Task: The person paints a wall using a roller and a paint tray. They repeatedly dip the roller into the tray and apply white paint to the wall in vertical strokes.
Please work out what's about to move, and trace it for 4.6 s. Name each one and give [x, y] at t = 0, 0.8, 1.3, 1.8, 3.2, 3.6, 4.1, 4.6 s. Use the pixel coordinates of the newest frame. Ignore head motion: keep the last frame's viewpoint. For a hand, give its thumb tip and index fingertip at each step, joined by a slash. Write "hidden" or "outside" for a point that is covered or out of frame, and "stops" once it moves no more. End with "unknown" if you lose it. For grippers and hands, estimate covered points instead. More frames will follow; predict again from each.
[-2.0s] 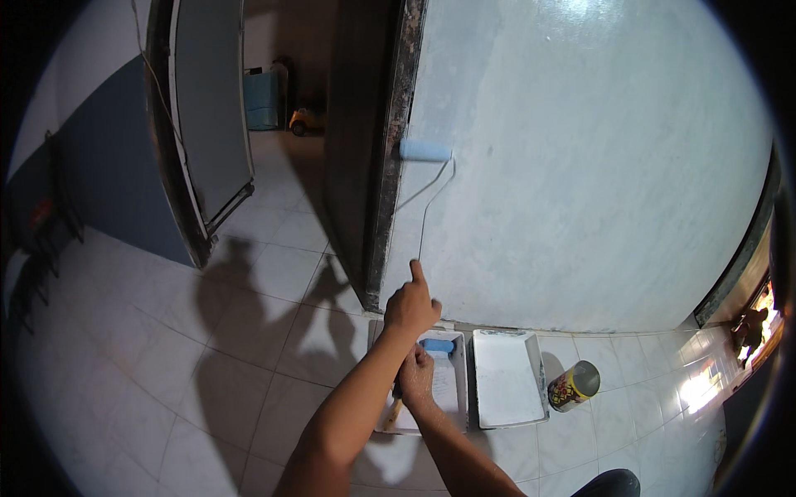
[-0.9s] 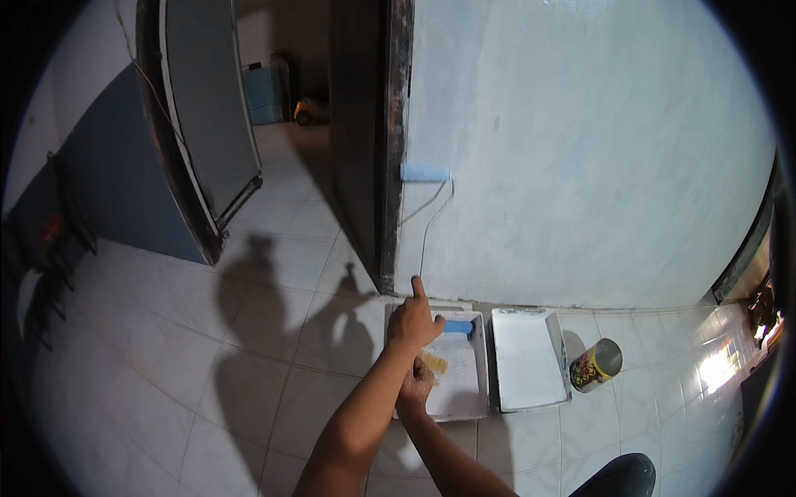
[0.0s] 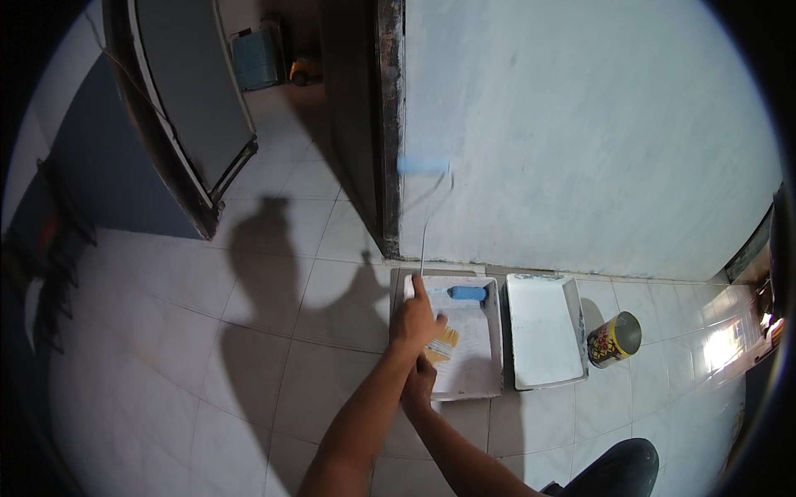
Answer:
long-handled blue paint roller: [424, 242] [431, 242] [439, 260] [490, 144] [557, 197] [563, 180] [541, 242] [665, 128]
left hand: [440, 314]/[412, 277] [452, 317]/[421, 277] [458, 332]/[427, 292] [525, 240]/[479, 191] [577, 282]/[540, 231] [587, 269]/[550, 216] [565, 320]/[531, 277] [632, 247]/[619, 190]
right hand: [409, 349]/[401, 360] [417, 352]/[407, 359] [429, 360]/[418, 375] [483, 279]/[474, 302] [542, 308]/[529, 323] [551, 301]/[537, 320] [534, 342]/[524, 358] [672, 183]/[657, 226]

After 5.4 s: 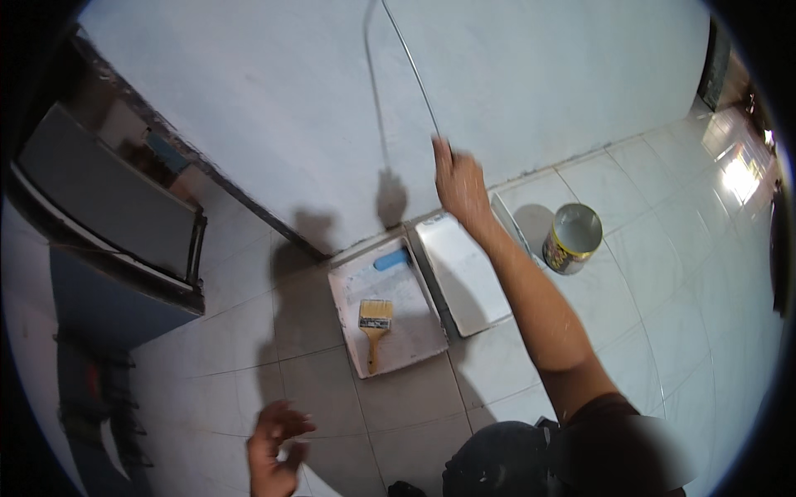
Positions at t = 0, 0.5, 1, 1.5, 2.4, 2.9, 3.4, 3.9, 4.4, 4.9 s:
long-handled blue paint roller: [414, 70] [465, 189] [465, 131] [487, 207] [513, 93] [521, 141] [533, 179] [546, 41] [588, 190] [626, 205]
left hand: [311, 444]/[292, 409] [354, 453]/[340, 415] [378, 452]/[370, 410] [362, 460]/[353, 418] [354, 457]/[346, 416] [333, 461]/[320, 419] [320, 466]/[318, 415] [337, 470]/[334, 412] [368, 448]/[364, 403] [485, 333]/[493, 339]
right hand: [437, 139]/[445, 173] [487, 264]/[490, 286] [492, 215]/[497, 242] [510, 271]/[513, 295] [547, 171]/[554, 199] [546, 225]/[554, 228] [561, 245]/[559, 257] [587, 131]/[583, 170] [569, 318]/[573, 332] [583, 330]/[583, 351]

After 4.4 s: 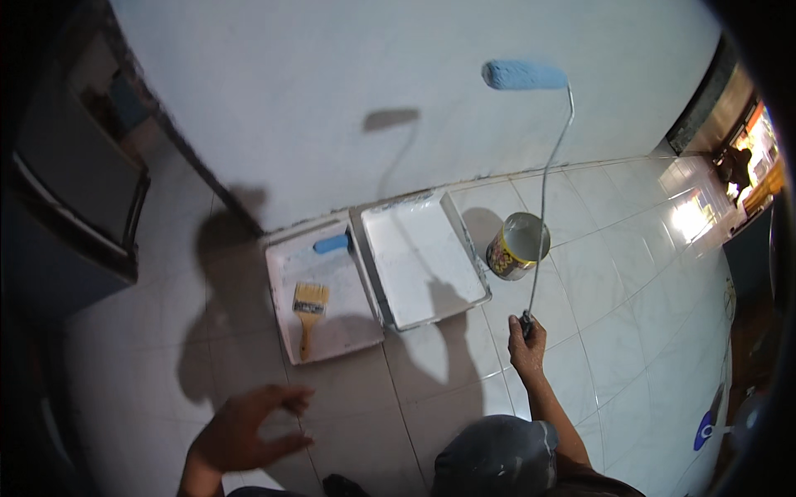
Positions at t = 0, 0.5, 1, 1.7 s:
long-handled blue paint roller: [544, 199] [581, 218] [527, 265] [473, 354]
paint tray with white paint: [423, 258] [419, 260] [422, 276] [434, 297]
left hand: [312, 443]/[305, 394] [422, 327]/[429, 335] [415, 353]/[426, 355] [420, 373]/[431, 391]
right hand: [511, 319]/[514, 333] [525, 332]/[525, 352] [504, 368]/[503, 375] [508, 427]/[511, 418]

